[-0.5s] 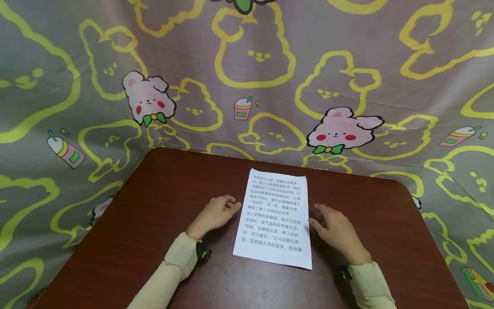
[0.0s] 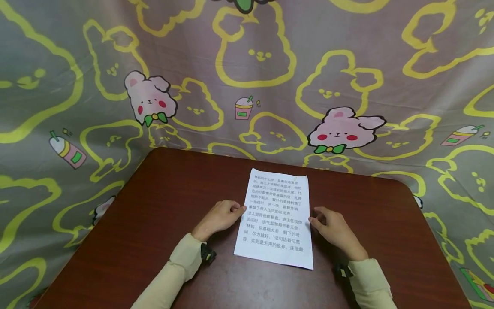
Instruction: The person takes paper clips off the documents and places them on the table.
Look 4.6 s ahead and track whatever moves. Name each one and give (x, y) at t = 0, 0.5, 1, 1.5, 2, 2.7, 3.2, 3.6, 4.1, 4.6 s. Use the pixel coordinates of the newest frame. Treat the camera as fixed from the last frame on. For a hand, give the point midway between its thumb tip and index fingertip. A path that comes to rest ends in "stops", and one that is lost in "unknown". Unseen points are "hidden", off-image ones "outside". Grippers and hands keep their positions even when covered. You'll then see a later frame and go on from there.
left hand: (243, 209) (246, 212) (248, 215) (248, 213) (241, 206) (238, 200) (240, 197) (240, 196) stops

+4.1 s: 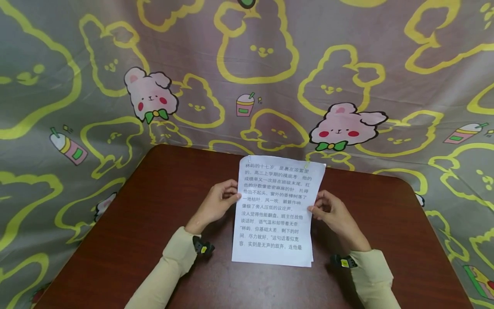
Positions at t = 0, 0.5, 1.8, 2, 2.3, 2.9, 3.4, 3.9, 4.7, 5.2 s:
yellow paper clip: hidden (312, 161) (312, 161) (312, 161) (312, 161) (317, 162) (318, 162) (319, 162) (325, 158) (333, 157)
right hand: (310, 207) (313, 209) (323, 175) (322, 169) (320, 164) (316, 162) (316, 163) (317, 163) (323, 161) (332, 159)

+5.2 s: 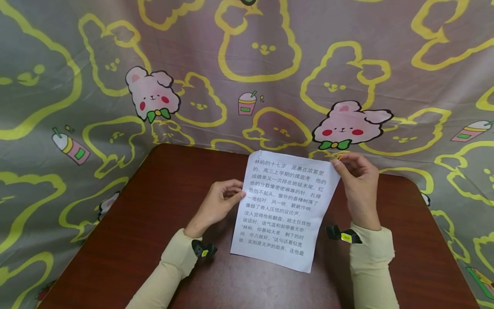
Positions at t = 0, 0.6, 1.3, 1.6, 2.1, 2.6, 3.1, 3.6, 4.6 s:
yellow paper clip: (337, 157) (350, 158) (347, 177) (339, 189) (333, 204) (330, 214) (328, 219) (329, 221) (328, 223)
right hand: (336, 158) (347, 158) (344, 179) (338, 189) (331, 206) (331, 215) (330, 222) stops

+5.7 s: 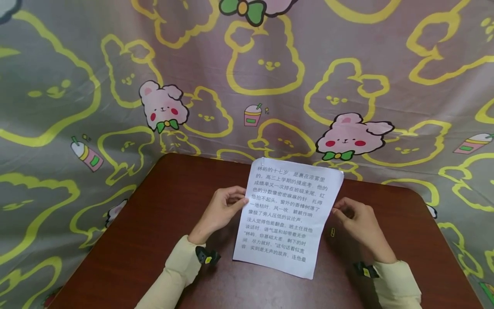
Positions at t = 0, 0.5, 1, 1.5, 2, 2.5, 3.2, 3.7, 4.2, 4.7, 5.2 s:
right hand: (334, 211) (338, 206) (342, 203) (343, 200) (331, 187) (307, 169) (283, 157) (269, 157) (261, 162) stops

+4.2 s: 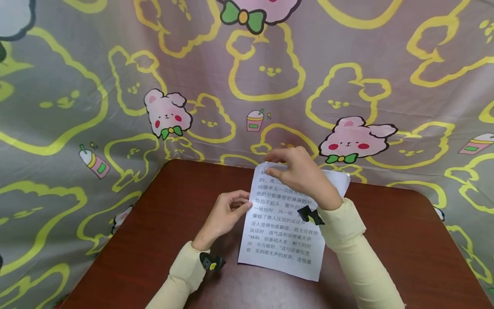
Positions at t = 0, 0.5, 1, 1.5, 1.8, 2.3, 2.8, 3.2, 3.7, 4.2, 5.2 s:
stack of printed white paper sheets: (289, 221) (289, 221) (289, 221) (289, 221) (288, 220) (287, 218) (287, 217) (285, 216) (284, 215) (282, 218) (277, 225)
pale pink paper clip: (266, 165) (267, 166) (268, 162) (279, 154) (295, 158) (334, 172) (354, 179) (351, 200) (349, 218) (348, 229) (347, 235)
right hand: (264, 167) (263, 169) (265, 166) (275, 158) (292, 160) (329, 172) (351, 179) (351, 199) (350, 219) (352, 229) (352, 236)

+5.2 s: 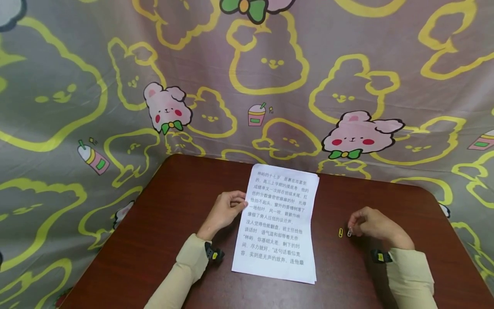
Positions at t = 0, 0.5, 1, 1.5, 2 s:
stack of printed white paper sheets: (278, 221) (276, 226) (275, 229) (276, 231) (276, 233)

